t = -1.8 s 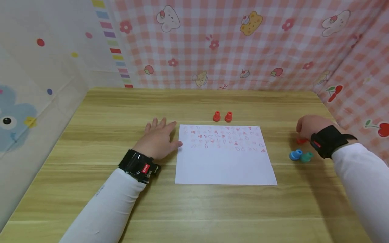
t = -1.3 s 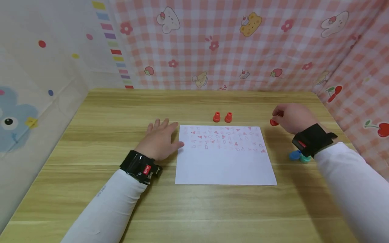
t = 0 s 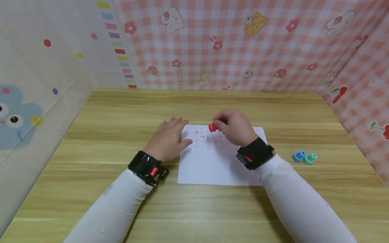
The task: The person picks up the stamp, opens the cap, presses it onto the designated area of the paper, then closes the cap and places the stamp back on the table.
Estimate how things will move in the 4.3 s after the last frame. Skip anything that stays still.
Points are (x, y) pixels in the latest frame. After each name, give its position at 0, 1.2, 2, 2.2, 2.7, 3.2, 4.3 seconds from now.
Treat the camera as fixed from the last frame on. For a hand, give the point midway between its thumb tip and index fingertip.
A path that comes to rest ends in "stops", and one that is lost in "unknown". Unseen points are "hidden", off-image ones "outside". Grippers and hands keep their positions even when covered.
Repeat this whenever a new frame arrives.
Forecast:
red stamp: (213, 126) (197, 131) (197, 130) (197, 130) (197, 130) (198, 130) (189, 129)
red stamp cap: (211, 128) (194, 131) (194, 130) (194, 130) (194, 131) (192, 130) (175, 117)
left hand: (190, 131) (197, 132) (195, 132) (195, 132) (195, 133) (195, 133) (178, 119)
right hand: (212, 123) (197, 129) (196, 130) (196, 130) (196, 130) (197, 130) (187, 129)

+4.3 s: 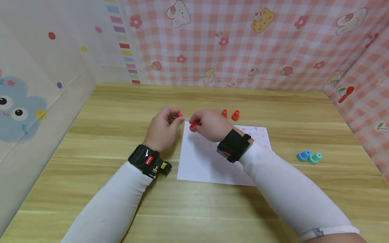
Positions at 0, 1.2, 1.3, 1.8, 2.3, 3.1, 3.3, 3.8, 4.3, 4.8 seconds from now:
red stamp: (194, 126) (190, 131) (190, 131) (189, 132) (189, 133) (189, 133) (189, 133) (189, 133) (198, 118) (204, 121)
red stamp cap: (180, 114) (180, 115) (180, 115) (180, 115) (180, 116) (181, 116) (181, 116) (181, 116) (183, 117) (193, 123)
left hand: (182, 116) (182, 117) (182, 117) (182, 117) (183, 117) (183, 117) (183, 117) (183, 117) (185, 118) (194, 124)
right hand: (192, 126) (188, 130) (188, 130) (188, 130) (188, 130) (188, 130) (188, 130) (188, 131) (196, 119) (203, 121)

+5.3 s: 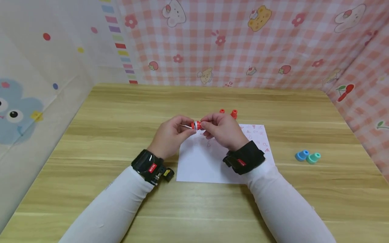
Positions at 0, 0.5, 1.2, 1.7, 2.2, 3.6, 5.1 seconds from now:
red stamp: (199, 125) (198, 126) (197, 128) (197, 129) (233, 110) (245, 116) (245, 116)
red stamp cap: (193, 125) (194, 126) (194, 128) (194, 129) (230, 111) (244, 119) (244, 119)
blue stamp: (302, 155) (302, 155) (302, 155) (302, 155) (302, 155) hidden (267, 135)
blue stamp cap: (300, 157) (300, 157) (300, 157) (300, 157) (300, 157) hidden (265, 137)
right hand: (200, 124) (198, 126) (198, 128) (198, 128) (231, 109) (257, 108) (263, 132)

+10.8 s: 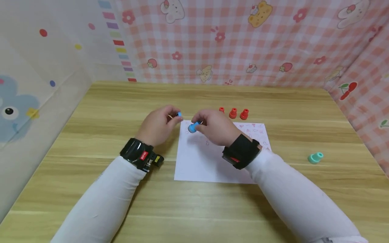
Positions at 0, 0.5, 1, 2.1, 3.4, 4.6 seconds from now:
blue stamp: (194, 127) (187, 132) (187, 134) (186, 135) (186, 136) (203, 119)
blue stamp cap: (180, 114) (180, 113) (180, 113) (180, 113) (180, 113) (192, 120)
left hand: (181, 116) (181, 115) (181, 114) (181, 115) (181, 114) (193, 122)
right hand: (192, 125) (186, 128) (184, 132) (183, 134) (183, 135) (204, 120)

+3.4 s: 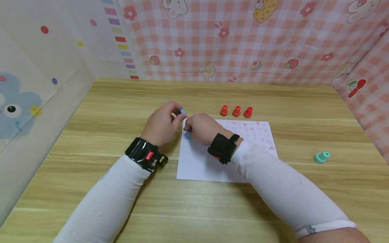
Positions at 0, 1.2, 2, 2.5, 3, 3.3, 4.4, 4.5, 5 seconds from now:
blue stamp: (188, 134) (206, 118) (205, 122) (205, 124) (205, 125) (206, 126) (262, 107) (262, 109) (259, 113)
blue stamp cap: (182, 111) (195, 118) (199, 122) (199, 124) (199, 125) (200, 126) (260, 108) (260, 111) (258, 116)
left hand: (184, 112) (196, 120) (200, 124) (201, 126) (202, 128) (202, 128) (188, 124) (187, 124) unknown
right hand: (186, 133) (207, 119) (206, 122) (205, 124) (205, 125) (207, 125) (258, 104) (258, 106) (256, 110)

